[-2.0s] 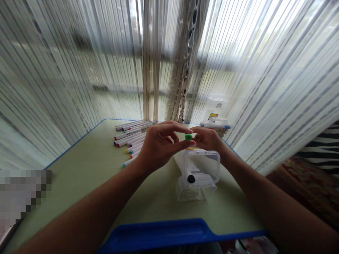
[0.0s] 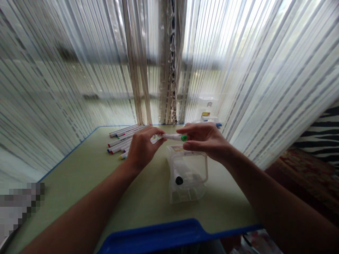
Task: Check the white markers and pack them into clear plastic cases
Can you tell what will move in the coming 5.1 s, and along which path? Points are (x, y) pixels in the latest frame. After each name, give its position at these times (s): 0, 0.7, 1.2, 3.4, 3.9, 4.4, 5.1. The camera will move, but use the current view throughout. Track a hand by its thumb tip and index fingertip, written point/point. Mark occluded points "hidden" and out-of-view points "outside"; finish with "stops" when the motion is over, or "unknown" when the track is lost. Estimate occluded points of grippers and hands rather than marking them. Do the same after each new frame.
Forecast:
white marker with green cap: (173, 137) (169, 136) (173, 130) (244, 151) (226, 192) (198, 189) (185, 175)
left hand: (165, 138)/(165, 136) (163, 138)/(159, 135) (162, 136)/(162, 133) (172, 139)/(171, 135) (171, 139)/(175, 142) (174, 142)/(178, 144) (175, 142)/(179, 149)
right hand: (182, 149)/(177, 133) (182, 145)/(178, 135) (184, 132)/(182, 125) (285, 160)/(285, 152) (248, 207)/(245, 198) (200, 213)/(202, 205) (182, 193)/(184, 179)

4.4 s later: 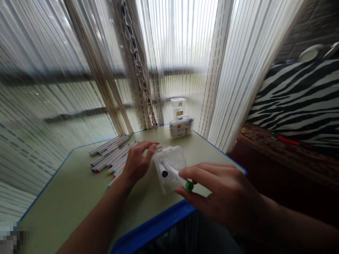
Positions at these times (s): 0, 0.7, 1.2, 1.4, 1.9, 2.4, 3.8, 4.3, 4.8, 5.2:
white marker with green cap: (176, 175) (169, 169) stops
white marker with light blue cap: (115, 181) (115, 181) (115, 181) (115, 181) (115, 181) hidden (139, 162) (142, 143) (147, 145) (151, 136)
left hand: (156, 145)/(160, 146) (157, 145)/(162, 149) (157, 145)/(162, 151) (157, 145)/(162, 150) (154, 144)/(160, 149) (142, 152)/(143, 152) (143, 159)/(141, 164) (147, 143)/(148, 140) (152, 147)/(157, 140) (145, 139)/(147, 142)
right hand: (181, 190)/(181, 185) (169, 183)/(169, 172) (169, 180)/(168, 171) (171, 181)/(169, 173) (179, 186)/(168, 169) (156, 121)/(160, 126) (160, 137)/(164, 143) (158, 132)/(160, 138) (155, 140)/(155, 139) (161, 128)/(164, 129)

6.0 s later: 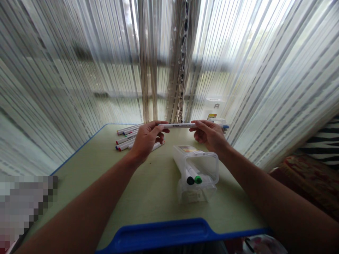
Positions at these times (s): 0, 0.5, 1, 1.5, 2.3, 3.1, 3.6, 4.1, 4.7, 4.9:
left hand: (164, 127)/(169, 125) (158, 123)/(166, 121) (169, 129)/(169, 127) (171, 129)/(171, 128) (171, 129)/(170, 126) (165, 126)/(169, 126) (168, 127)/(168, 125) (162, 122)/(167, 123) stops
right hand: (195, 121)/(192, 124) (201, 121)/(193, 121) (192, 126)/(190, 125) (190, 127)/(190, 129) (192, 126)/(190, 125) (194, 124)/(190, 124) (193, 124)/(191, 125) (197, 120)/(191, 122) stops

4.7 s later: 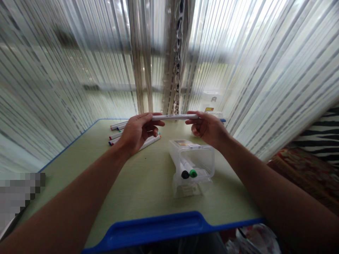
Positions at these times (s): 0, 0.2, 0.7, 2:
left hand: (153, 116)/(162, 116) (155, 117)/(161, 116) (164, 122)/(162, 119) (159, 116)/(162, 118)
right hand: (196, 113)/(188, 114) (195, 114)/(187, 114) (189, 118)/(187, 117) (193, 116)/(185, 116)

